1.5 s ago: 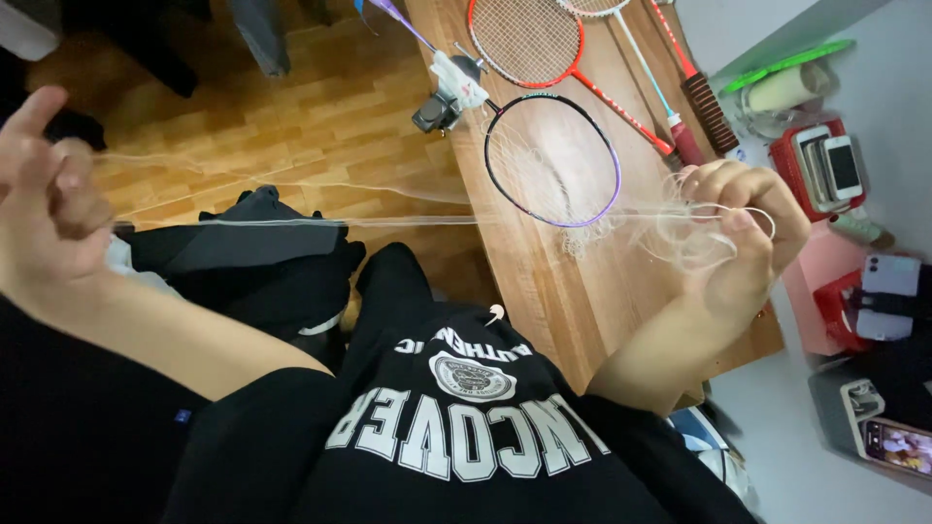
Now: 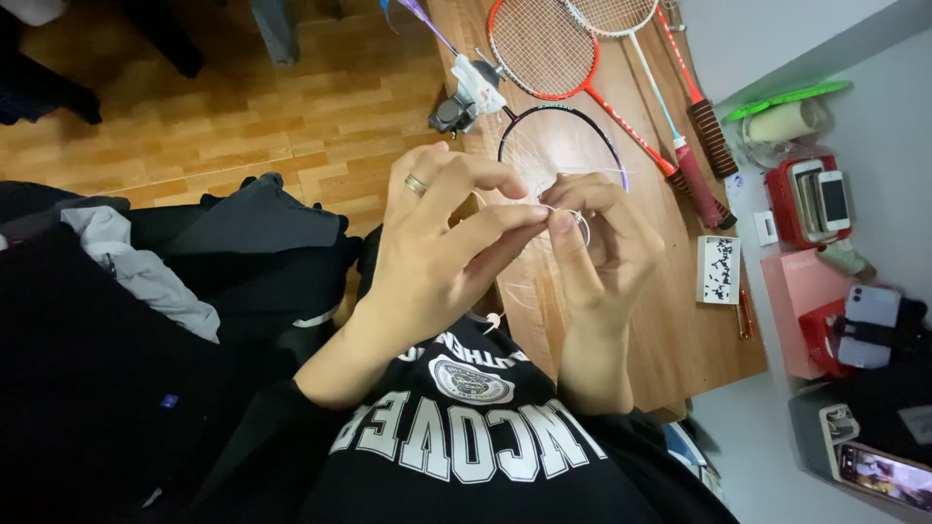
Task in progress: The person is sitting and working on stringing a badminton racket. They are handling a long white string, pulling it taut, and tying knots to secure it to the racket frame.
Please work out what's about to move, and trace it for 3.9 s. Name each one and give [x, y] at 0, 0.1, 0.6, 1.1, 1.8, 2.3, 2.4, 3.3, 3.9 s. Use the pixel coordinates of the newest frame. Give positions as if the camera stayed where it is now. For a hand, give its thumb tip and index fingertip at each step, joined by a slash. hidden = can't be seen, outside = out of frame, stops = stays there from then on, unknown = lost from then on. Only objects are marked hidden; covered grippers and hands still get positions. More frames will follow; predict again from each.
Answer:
long white racket string: [565, 221] [562, 221] [548, 221] [491, 194] [468, 218] [485, 187] [479, 178] [545, 207] [618, 228]
left hand: [541, 226]/[539, 209] [532, 221]/[544, 203] [466, 195]/[463, 183] [50, 125]/[43, 88] outside [195, 154]/[200, 143] [263, 147]/[271, 139] [176, 169]/[140, 148] [578, 221]/[593, 208]
right hand: [554, 219]/[555, 217] [550, 224]/[552, 220] [608, 216]/[605, 218] [714, 225]/[706, 221] [777, 230]/[769, 227] [657, 204]/[653, 201] [639, 205]/[628, 213] [686, 188]/[684, 177] [595, 220]/[599, 215]

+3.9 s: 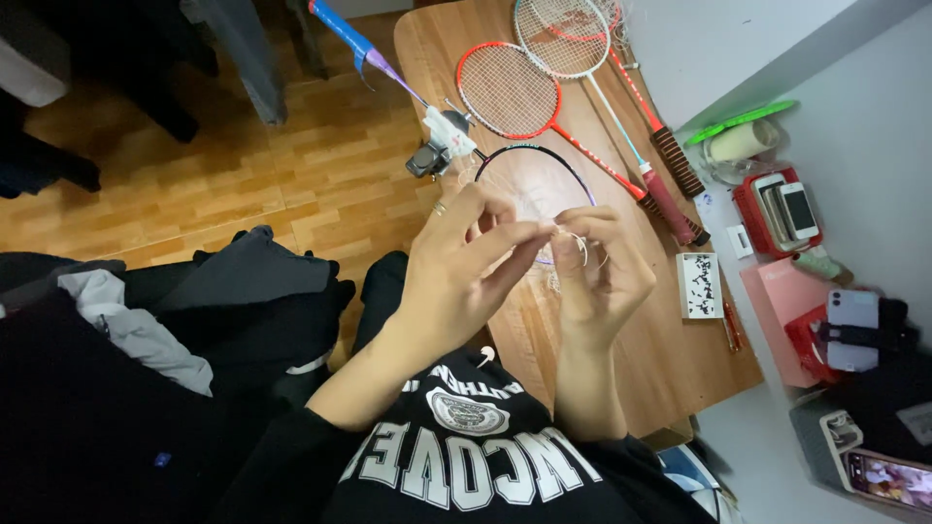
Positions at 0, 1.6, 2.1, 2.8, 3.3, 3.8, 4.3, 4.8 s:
long white racket string: [575, 245] [426, 227] [411, 267] [351, 294] [500, 343] [616, 337] [629, 283] [551, 270]
left hand: [538, 241]/[548, 228] [28, 208]/[42, 195] outside unknown
right hand: [556, 240]/[559, 235] [689, 257]/[683, 253] [627, 256]/[634, 249] [603, 225]/[597, 234] [666, 375]/[669, 390] [750, 402]/[728, 318] [836, 394]/[846, 393] [799, 358]/[799, 344]

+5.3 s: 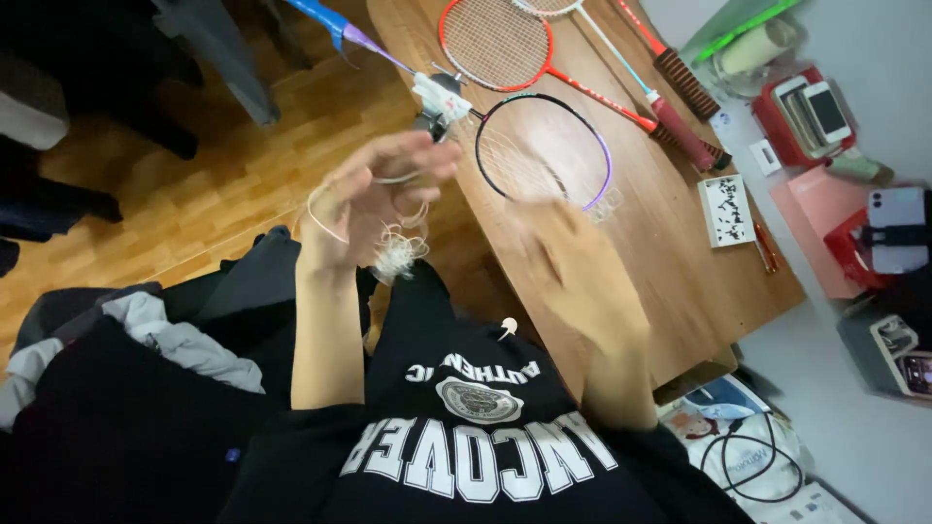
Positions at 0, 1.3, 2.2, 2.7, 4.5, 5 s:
long white racket string: [396, 240] [354, 279] [323, 251] [420, 255] [415, 188] [446, 196]
left hand: [367, 171]/[426, 140] [369, 216]/[384, 237] [291, 212]/[301, 234] [430, 197]/[438, 217] [291, 192]/[301, 213] [260, 236]/[264, 238]
right hand: [525, 245]/[519, 212] [652, 92]/[636, 9] [880, 77]/[879, 85] [428, 247]/[442, 198] [852, 131]/[881, 102] [929, 153]/[914, 123]

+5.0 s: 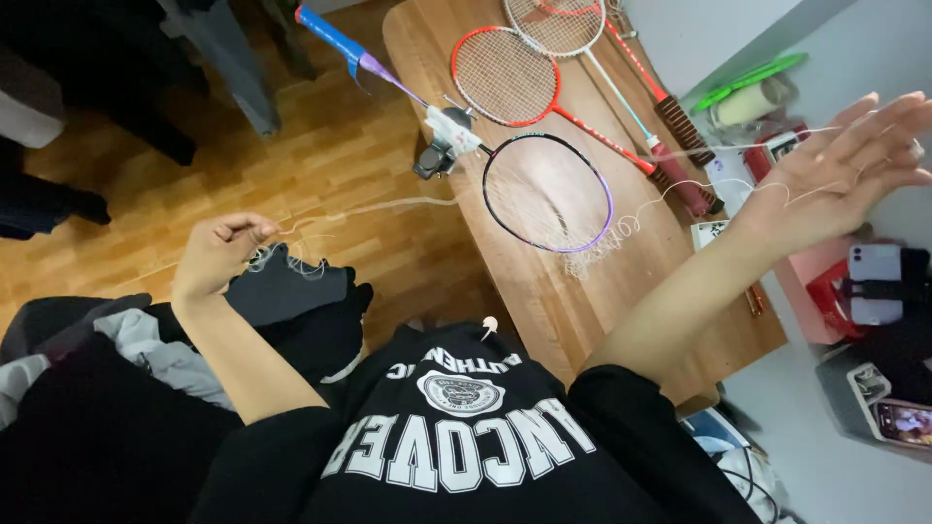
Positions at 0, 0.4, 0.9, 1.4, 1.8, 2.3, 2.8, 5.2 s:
long white racket string: [459, 201] [472, 180] [502, 156] [507, 183] [582, 180] [648, 208] [620, 223] [489, 214]
left hand: [270, 230]/[274, 232] [253, 214]/[261, 216] [205, 174]/[213, 175] [367, 205]/[377, 206] [533, 223]/[558, 212] [558, 214]/[573, 176] [578, 234]/[600, 201] [355, 217]/[358, 196]
right hand: [919, 186]/[905, 157] [884, 143]/[857, 100] [836, 151]/[819, 132] [738, 124]/[767, 110] [669, 86]/[637, 90] [829, 141]/[768, 138] [844, 127]/[781, 127] [926, 163]/[916, 180]

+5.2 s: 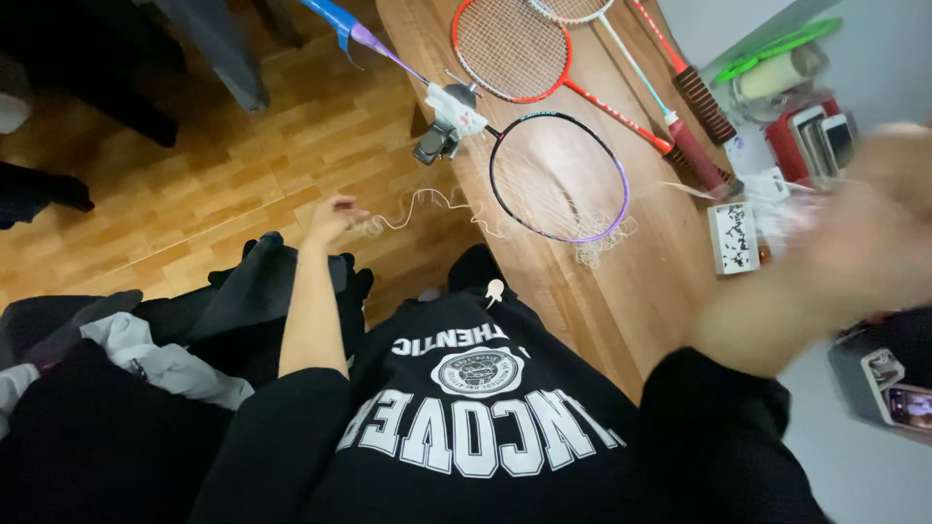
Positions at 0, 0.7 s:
long white racket string: [495, 226] [640, 220]
left hand: [354, 221]/[356, 199] [329, 213]/[331, 201]
right hand: outside [899, 110]/[806, 105]

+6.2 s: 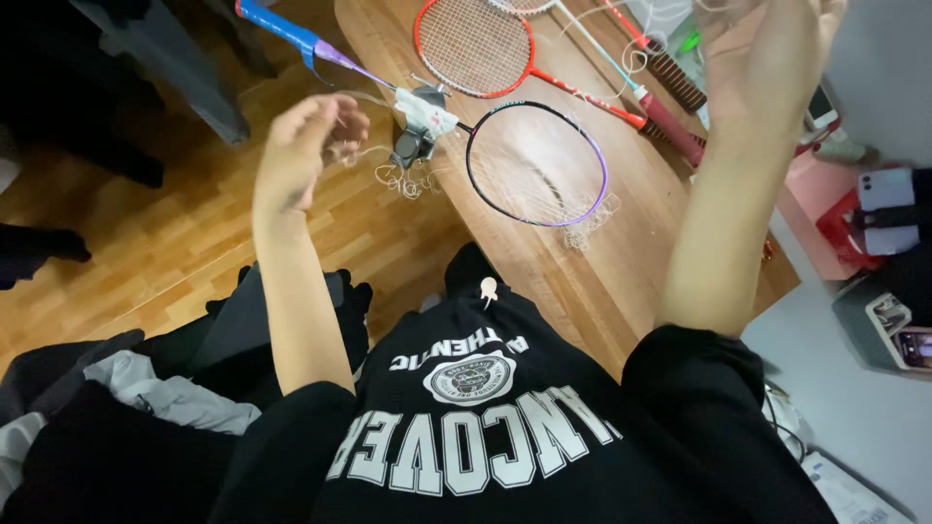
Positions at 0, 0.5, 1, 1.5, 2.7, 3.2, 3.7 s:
long white racket string: [495, 124] [617, 76] [564, 123] [538, 235] [494, 247] [472, 263] [483, 258]
left hand: [335, 103]/[356, 103] [581, 151]/[552, 86] [502, 148]/[504, 150] [551, 364]/[558, 364] [497, 267]/[494, 246] [518, 283]/[500, 263] [513, 280]/[498, 260]

